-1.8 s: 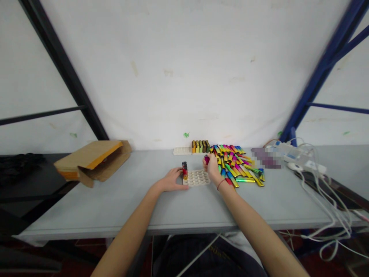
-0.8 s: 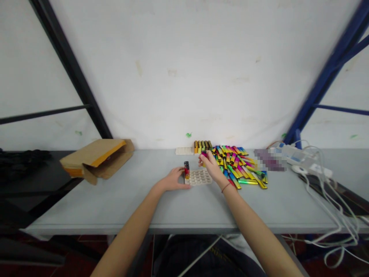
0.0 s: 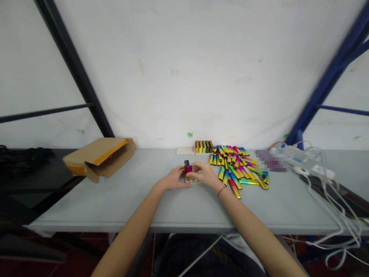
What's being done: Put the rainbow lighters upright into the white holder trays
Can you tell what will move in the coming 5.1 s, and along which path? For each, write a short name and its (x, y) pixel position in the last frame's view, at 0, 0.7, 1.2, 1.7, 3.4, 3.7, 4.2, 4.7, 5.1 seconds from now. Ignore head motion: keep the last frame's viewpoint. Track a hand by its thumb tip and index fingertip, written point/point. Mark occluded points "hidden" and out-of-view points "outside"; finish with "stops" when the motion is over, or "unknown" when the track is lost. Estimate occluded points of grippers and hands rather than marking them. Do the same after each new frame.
green and gold lighter: hidden hidden hidden (209, 161) (215, 157) (201, 166) (189, 175) stops
right hand: (186, 174)/(190, 172) (213, 160)/(216, 167) (214, 171)/(216, 169) (208, 155)/(208, 161) (219, 148)/(214, 159) (200, 160)/(199, 164) (190, 174)/(189, 173) (227, 174)/(231, 179) (233, 185)/(234, 187)

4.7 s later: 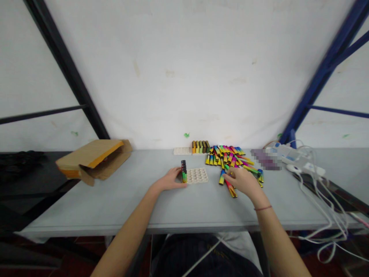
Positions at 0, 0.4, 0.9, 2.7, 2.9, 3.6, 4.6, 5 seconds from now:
red and gold lighter: (231, 189) (228, 184) (218, 171) (209, 165) (209, 164) (191, 169) (188, 167) (188, 167)
blue and gold lighter: (222, 177) (222, 177) (222, 177) (222, 177) (222, 177) (222, 177) (214, 172) (211, 170)
right hand: (223, 175)/(227, 179) (228, 185)/(230, 187) (215, 172)/(215, 174) (211, 158)/(208, 167) (209, 157)/(207, 165) (191, 169)/(190, 164) (215, 168)/(217, 171) (214, 173)/(213, 168)

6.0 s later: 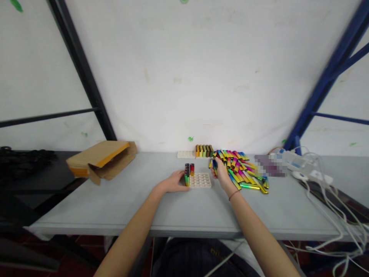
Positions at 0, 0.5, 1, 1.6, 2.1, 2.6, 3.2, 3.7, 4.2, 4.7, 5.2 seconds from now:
blue and gold lighter: (215, 165) (220, 168) (219, 167) (219, 168) (203, 167) (196, 171) (192, 171) stops
blue and gold lighter: (235, 182) (235, 182) (235, 182) (235, 182) (235, 182) (235, 182) (235, 182) (228, 176) (222, 171) (216, 166) (216, 165)
right hand: (215, 157)/(212, 168) (220, 162)/(219, 169) (220, 162)/(219, 170) (220, 162)/(219, 169) (202, 166)/(201, 165) (197, 173)/(195, 167) (202, 172)/(197, 164) (219, 173)/(219, 167) (220, 182)/(221, 178) (212, 166)/(211, 163) (215, 160)/(215, 163)

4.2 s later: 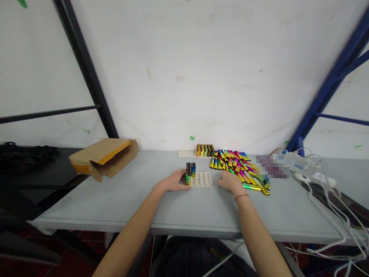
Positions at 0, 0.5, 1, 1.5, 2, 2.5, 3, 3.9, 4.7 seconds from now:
blue and gold lighter: (223, 171) (218, 166) (218, 164) (216, 164) (217, 168) (217, 166) (219, 167) (202, 170) (194, 174)
right hand: (221, 182)/(222, 178) (213, 165)/(212, 163) (217, 160)/(217, 162) (214, 161)/(211, 163) (217, 163)/(216, 172) (218, 163)/(216, 172) (221, 162)/(219, 171) (202, 170)/(202, 168) (198, 176)/(192, 170)

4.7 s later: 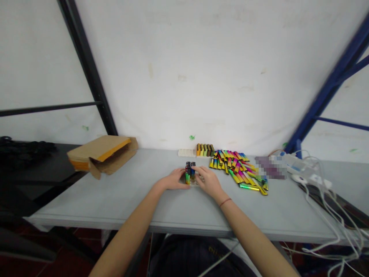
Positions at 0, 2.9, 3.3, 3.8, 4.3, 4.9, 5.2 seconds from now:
green and gold lighter: (250, 187) hidden hidden hidden (210, 165) (197, 170) (195, 172)
white holder tray: (196, 182) (200, 174) (200, 174) (199, 175) (200, 174) (197, 176) (196, 177)

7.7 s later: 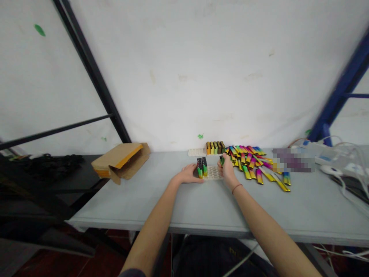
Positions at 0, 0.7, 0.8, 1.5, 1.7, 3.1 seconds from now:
right hand: (223, 152)/(222, 165) (214, 154)/(213, 158) (215, 153)/(212, 158) (224, 156)/(222, 163) (225, 155)/(223, 163) (217, 154)/(216, 163)

